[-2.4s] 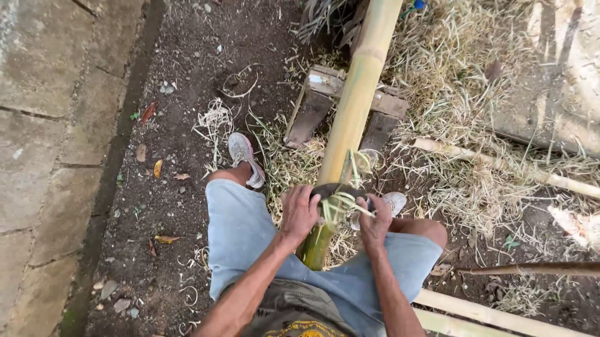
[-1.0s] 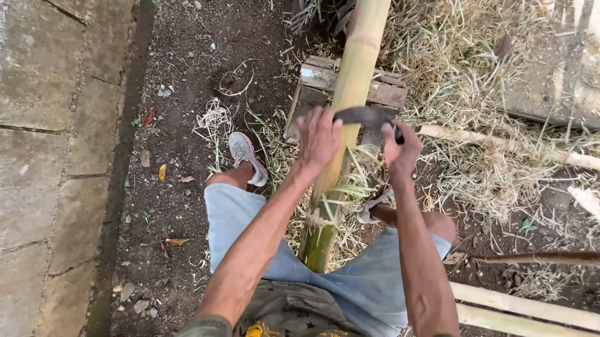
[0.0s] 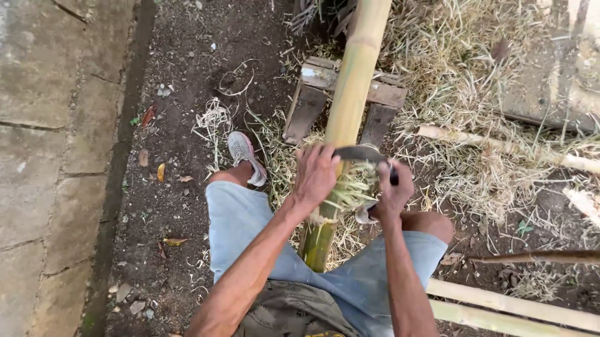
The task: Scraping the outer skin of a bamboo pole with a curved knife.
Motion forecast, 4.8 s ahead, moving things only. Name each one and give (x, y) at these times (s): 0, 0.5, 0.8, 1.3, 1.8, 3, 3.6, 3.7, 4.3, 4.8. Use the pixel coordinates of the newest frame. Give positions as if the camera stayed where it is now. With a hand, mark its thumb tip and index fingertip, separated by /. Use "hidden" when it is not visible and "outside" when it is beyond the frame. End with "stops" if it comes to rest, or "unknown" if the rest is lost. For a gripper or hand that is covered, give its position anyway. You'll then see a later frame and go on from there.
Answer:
curved knife: (360, 153) (353, 125) (340, 180) (323, 184) (347, 171) (354, 119) (328, 126) (340, 113) (336, 122) (325, 195)
thick bamboo pole: (343, 129) (343, 129) (343, 129) (343, 129) (343, 129) (345, 102) (334, 138) stops
bunch of bamboo shavings: (349, 190) (349, 190) (349, 190) (354, 191) (353, 221) (336, 231) (271, 218) (267, 205) hidden hidden
left hand: (336, 157)/(334, 155) (330, 128)/(330, 123) (318, 186)/(316, 183) (336, 195)/(337, 168) (341, 226)/(340, 221) (332, 223)/(327, 191) (269, 183)/(273, 193) (260, 165)/(260, 173) (314, 128)/(314, 124) (303, 200)/(302, 196)
right hand: (384, 165)/(389, 159) (371, 139)/(375, 136) (367, 200)/(370, 192) (353, 198)/(364, 204) (365, 205)/(365, 206) (383, 147)/(382, 156) (358, 154)/(361, 160) (370, 144)/(377, 147) (357, 129)/(369, 129) (347, 204)/(356, 198)

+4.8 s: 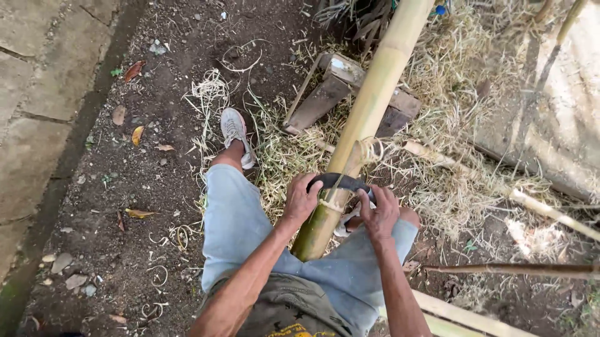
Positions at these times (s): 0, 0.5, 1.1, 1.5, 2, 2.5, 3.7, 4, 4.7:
curved knife: (341, 181) (368, 109) (340, 181) (371, 112) (351, 158) (371, 123) (350, 182) (364, 141) (348, 170)
left hand: (319, 182)/(316, 179) (341, 114)/(338, 114) (315, 184)/(310, 190) (344, 114)/(340, 120) (326, 158)/(324, 166) (345, 124)/(343, 129) (329, 185)/(325, 181) (340, 141)/(337, 145) (324, 169)/(322, 170)
right hand: (362, 192)/(371, 188) (388, 117)/(397, 116) (362, 197)/(371, 194) (395, 124)/(402, 121) (373, 173)/(380, 173) (395, 137)/(405, 137) (364, 198)/(371, 194) (386, 155)/(388, 157) (367, 185)/(373, 182)

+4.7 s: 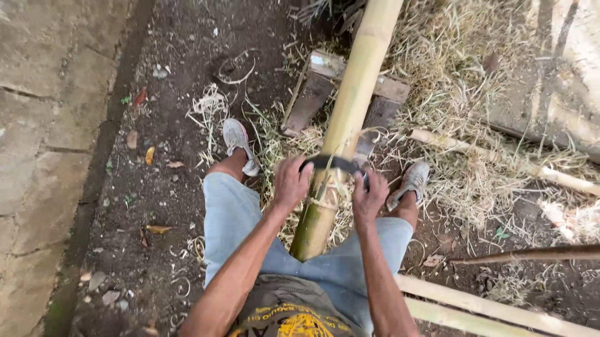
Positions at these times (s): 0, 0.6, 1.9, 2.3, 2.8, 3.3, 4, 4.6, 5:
curved knife: (336, 162) (347, 116) (351, 106) (342, 150) (338, 171) (352, 109) (332, 185) (331, 164) (326, 163)
thick bamboo pole: (346, 126) (346, 126) (346, 126) (346, 126) (346, 126) (346, 126) (346, 126) (346, 90) (356, 77)
left hand: (310, 163)/(308, 165) (325, 117)/(320, 123) (329, 109)/(326, 114) (319, 149)/(315, 150) (314, 171)/(309, 171) (333, 109)/(328, 105) (308, 189)/(304, 181) (311, 245)/(295, 214) (330, 243)/(295, 210)
right hand: (358, 175)/(364, 171) (372, 127)/(374, 127) (373, 121)/(375, 122) (361, 163)/(365, 161) (354, 185)/(355, 182) (372, 124)/(376, 122) (351, 200)/(356, 196) (351, 199)/(348, 199) (348, 193)/(348, 188)

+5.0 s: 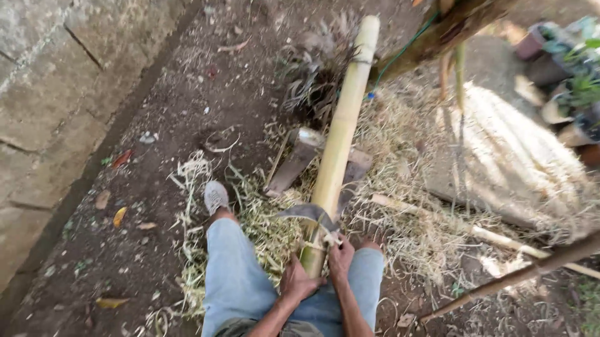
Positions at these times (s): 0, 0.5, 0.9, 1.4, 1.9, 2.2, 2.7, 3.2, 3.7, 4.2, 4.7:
curved knife: (314, 213) (310, 212) (309, 216) (312, 213) (315, 198) (329, 175) (328, 184) (319, 226) (330, 168) (321, 211) (346, 149)
thick bamboo pole: (338, 145) (338, 146) (333, 170) (332, 176) (336, 170) stops
left hand: (324, 281)/(290, 254) (321, 265)/(305, 243) (327, 271)/(309, 249) (326, 270)/(299, 250) (309, 218)/(302, 210) (312, 180)/(310, 175) (311, 189)/(310, 190) (302, 228)/(296, 227) (314, 173)/(312, 175) (301, 214)/(298, 217) (326, 155)/(325, 155)
right hand: (334, 237)/(333, 234) (335, 225)/(338, 221) (333, 229)/(339, 227) (333, 230)/(337, 231) (341, 210)/(347, 207) (348, 181)/(355, 181) (346, 194)/(353, 189) (339, 237)/(345, 233) (346, 176)/(356, 173) (341, 212)/(349, 208) (366, 157)/(369, 159)

